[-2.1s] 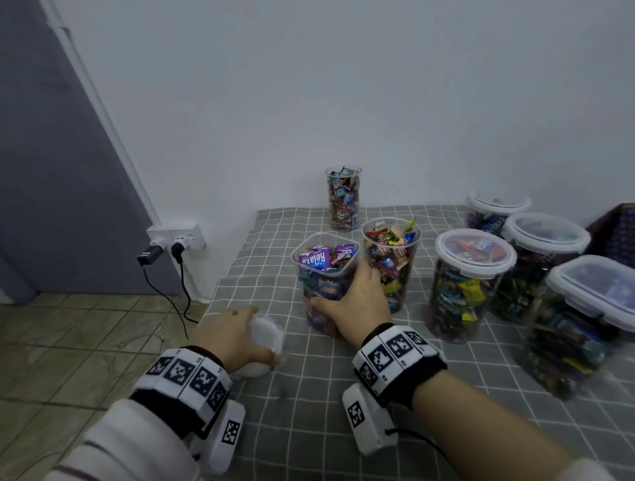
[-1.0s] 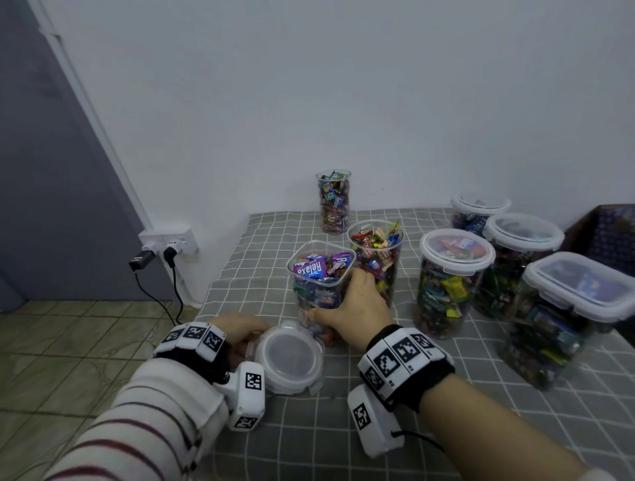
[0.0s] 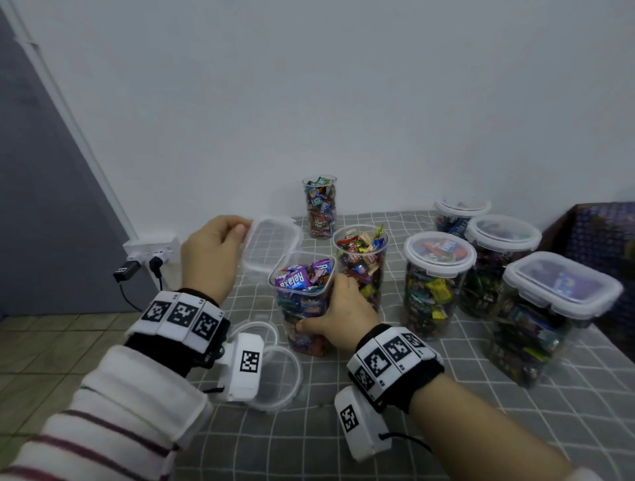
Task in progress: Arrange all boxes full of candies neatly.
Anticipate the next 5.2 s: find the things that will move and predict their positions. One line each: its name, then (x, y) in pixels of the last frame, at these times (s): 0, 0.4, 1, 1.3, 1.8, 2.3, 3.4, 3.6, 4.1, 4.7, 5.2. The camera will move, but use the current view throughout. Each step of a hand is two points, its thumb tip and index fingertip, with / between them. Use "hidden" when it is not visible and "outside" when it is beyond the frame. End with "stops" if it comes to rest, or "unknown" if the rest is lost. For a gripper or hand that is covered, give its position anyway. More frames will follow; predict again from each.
square clear candy container with purple and orange wrappers: (305, 304) (308, 306) (308, 308) (308, 307) (307, 307) (307, 307) (307, 309) (307, 310) (309, 311) (312, 306) (288, 277)
square clear clip lid: (270, 245) (304, 261) (304, 267) (305, 267) (304, 268) (304, 268) (302, 269) (302, 269) (306, 270) (315, 266) (283, 241)
left hand: (243, 227)/(256, 227) (299, 276)/(308, 274) (295, 288)/(302, 285) (299, 281)/(290, 251) (283, 268)/(286, 254) (280, 268)/(287, 261) (296, 295)/(291, 262) (295, 296)/(291, 261) (306, 297)/(297, 262) (312, 299)/(320, 240) (294, 267)/(280, 223)
right hand: (295, 324)/(323, 282) (295, 323)/(325, 280) (294, 325)/(322, 278) (295, 324)/(327, 272) (299, 313)/(343, 250) (299, 314)/(336, 250) (302, 269)/(312, 242) (299, 271)/(309, 249) (301, 275)/(315, 253) (343, 279)/(354, 275) (341, 274)/(390, 239)

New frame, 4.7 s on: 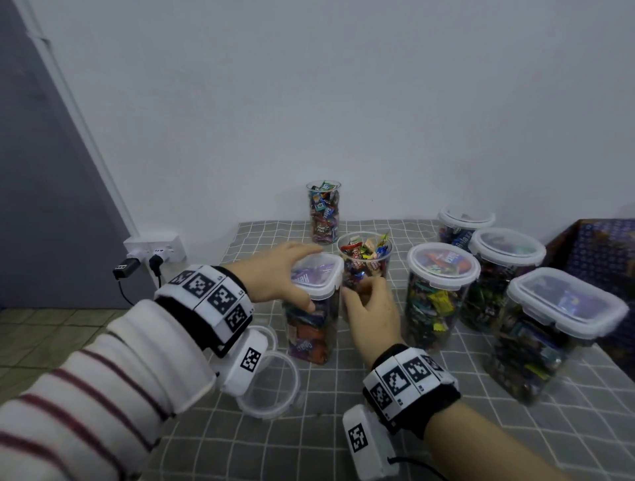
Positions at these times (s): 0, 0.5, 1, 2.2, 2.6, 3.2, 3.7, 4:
square clear candy container with purple and orange wrappers: (313, 313) (288, 282) (282, 270) (279, 254) stops
square clear clip lid: (316, 273) (287, 244) (277, 232) stops
round clear candy container with red and yellow wrappers: (364, 268) (366, 273) (349, 281) (337, 315) stops
larger round clear clip lid: (268, 384) (268, 384) (268, 384) (284, 278) (337, 273) (345, 279) stops
left hand: (313, 307)/(323, 246) (295, 272)/(284, 228) (285, 259)/(260, 220) (321, 264)/(314, 255) (359, 277)/(328, 267) (372, 290)/(339, 271) (371, 291)/(336, 265) (371, 291)/(335, 262)
right hand: (344, 287)/(356, 283) (342, 282)/(393, 248) (326, 293)/(360, 265) (312, 328)/(345, 292) (314, 330)/(348, 294) (313, 328)/(348, 291) (312, 324)/(388, 262) (312, 324)/(384, 262)

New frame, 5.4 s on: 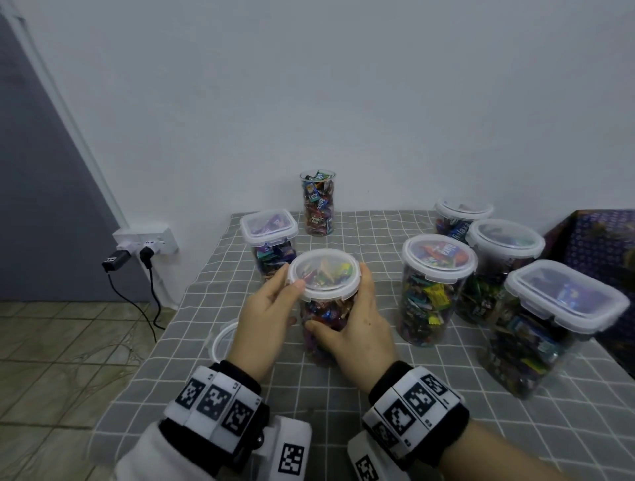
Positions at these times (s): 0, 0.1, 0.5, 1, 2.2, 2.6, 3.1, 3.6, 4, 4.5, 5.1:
round clear candy container with red and yellow wrappers: (326, 307) (327, 308) (326, 309) (338, 265) (372, 220) stops
larger round clear clip lid: (324, 272) (325, 272) (325, 273) (338, 234) (374, 195) stops
slim round candy container with green wrapper on top: (319, 202) (319, 202) (319, 202) (319, 202) (319, 202) (318, 199) (317, 201) (323, 231) (329, 259) (340, 297) (338, 309)
smaller round clear clip lid: (228, 342) (228, 342) (228, 342) (245, 341) (256, 328) (258, 329) (261, 325) (259, 323) (260, 324) (258, 257) (336, 265)
left hand: (300, 278)/(308, 260) (301, 280)/(308, 260) (301, 277)/(309, 260) (259, 373)/(243, 313) (266, 356)/(249, 319) (267, 354)/(252, 321) (269, 352)/(246, 326) (272, 345)/(250, 322) (274, 334)/(252, 330) (244, 232)/(251, 243) (314, 231)/(324, 252)
right hand: (307, 324)/(356, 258) (307, 325)/(356, 257) (308, 325)/(355, 258) (322, 273)/(366, 227) (317, 205)/(328, 194) (308, 190)/(342, 169) (305, 195)/(335, 176) (312, 217)/(340, 201) (316, 248)/(349, 225) (326, 295)/(358, 259) (326, 313)/(357, 256)

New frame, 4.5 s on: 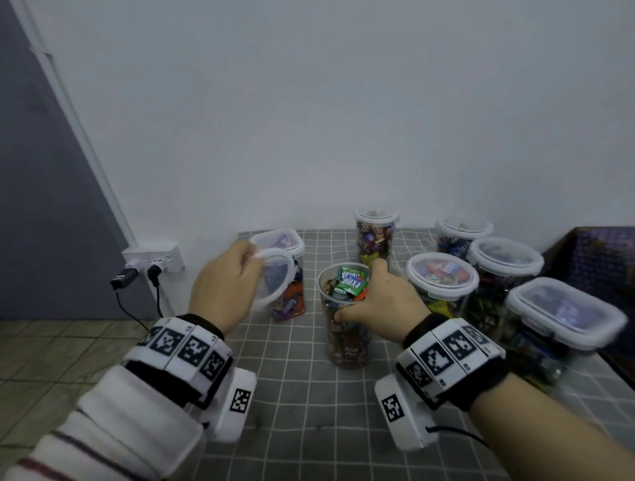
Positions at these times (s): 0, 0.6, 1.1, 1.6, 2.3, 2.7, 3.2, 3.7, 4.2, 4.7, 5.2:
slim round candy container with green wrapper on top: (346, 314) (345, 327) (346, 328) (347, 329) stops
smaller round clear clip lid: (270, 277) (341, 284) (347, 287) (349, 290) (357, 289) (352, 290) (352, 289) (343, 293) stops
left hand: (255, 252)/(262, 262) (321, 250)/(331, 270) (331, 256)/(329, 275) (339, 256)/(336, 263) (381, 296)/(353, 258) (375, 294)/(347, 255) (376, 293)/(349, 255) (335, 291)/(311, 271) (330, 288)/(330, 275) (326, 290)/(336, 282) (315, 294)/(327, 281)
right hand: (333, 312)/(364, 277) (333, 331)/(362, 275) (335, 330)/(372, 268) (333, 331)/(368, 275) (337, 331)/(379, 273) (331, 329)/(369, 270) (330, 327)/(366, 274) (335, 333)/(357, 282) (351, 279)/(348, 273) (356, 281)/(353, 278) (357, 286)/(353, 272)

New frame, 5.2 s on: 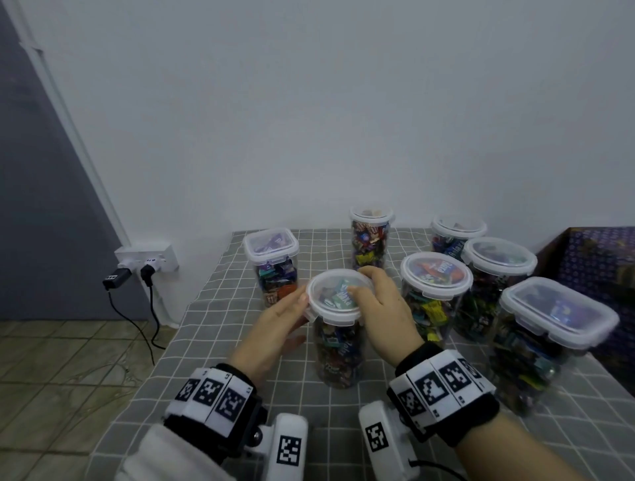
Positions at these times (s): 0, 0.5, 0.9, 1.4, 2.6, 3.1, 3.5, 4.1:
square clear candy container with purple and orange wrappers: (275, 270) (275, 270) (275, 270) (275, 270) (276, 268) (278, 273) (307, 291) (343, 306)
square clear clip lid: (271, 244) (271, 244) (271, 244) (271, 244) (271, 243) (272, 248) (299, 259) (334, 269)
slim round candy container with green wrapper on top: (339, 333) (339, 332) (339, 332) (340, 331) (335, 253) stops
smaller round clear clip lid: (339, 294) (339, 292) (339, 293) (339, 293) (337, 226) stops
rectangular lidded candy container with dark wrappers: (543, 345) (543, 345) (543, 345) (543, 345) (543, 345) (543, 345) (543, 345) (527, 346)
left hand: (309, 294)/(321, 280) (308, 304)/(324, 292) (306, 303)/(324, 297) (342, 329)/(330, 295) (272, 258)/(238, 223) (280, 274)/(265, 247) (314, 286)/(295, 258) (345, 301)/(318, 267)
right hand: (351, 285)/(347, 271) (352, 286)/(345, 273) (349, 287)/(347, 276) (340, 283)/(348, 273) (313, 237)/(353, 220) (339, 227)/(376, 184) (474, 269)/(528, 230) (507, 336)/(568, 309)

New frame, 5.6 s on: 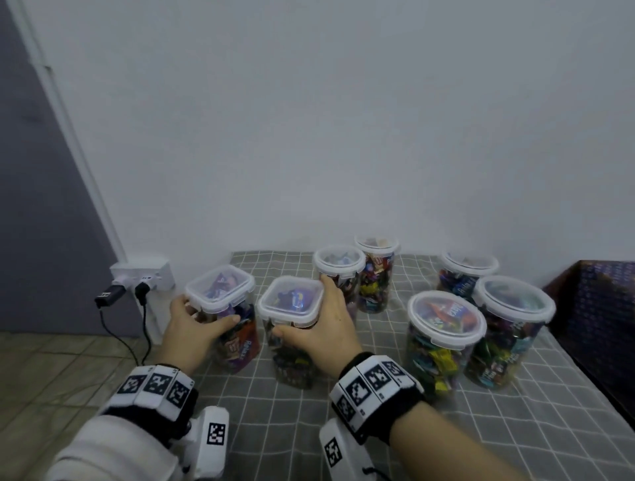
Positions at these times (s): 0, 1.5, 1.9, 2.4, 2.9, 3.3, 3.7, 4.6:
square clear candy container with purple and orange wrappers: (229, 321) (247, 247) (251, 244) (251, 237) stops
square clear clip lid: (220, 288) (244, 226) (248, 222) stops
rectangular lidded candy container with dark wrappers: (294, 332) (272, 318) (273, 319) (283, 305) (282, 294) (279, 283) (278, 273) (282, 250)
left hand: (236, 322)/(199, 294) (261, 249)/(230, 238) (266, 247)/(231, 234) (270, 284)/(258, 264) (284, 297)/(269, 255) (274, 280)/(265, 251) (303, 283)/(255, 262) (304, 256)/(263, 242)
right hand: (274, 333)/(305, 283) (261, 317)/(282, 271) (261, 318)/(280, 274) (262, 314)/(300, 280) (288, 332)/(317, 287) (326, 301)/(366, 271) (319, 297)/(362, 266) (315, 293)/(353, 260)

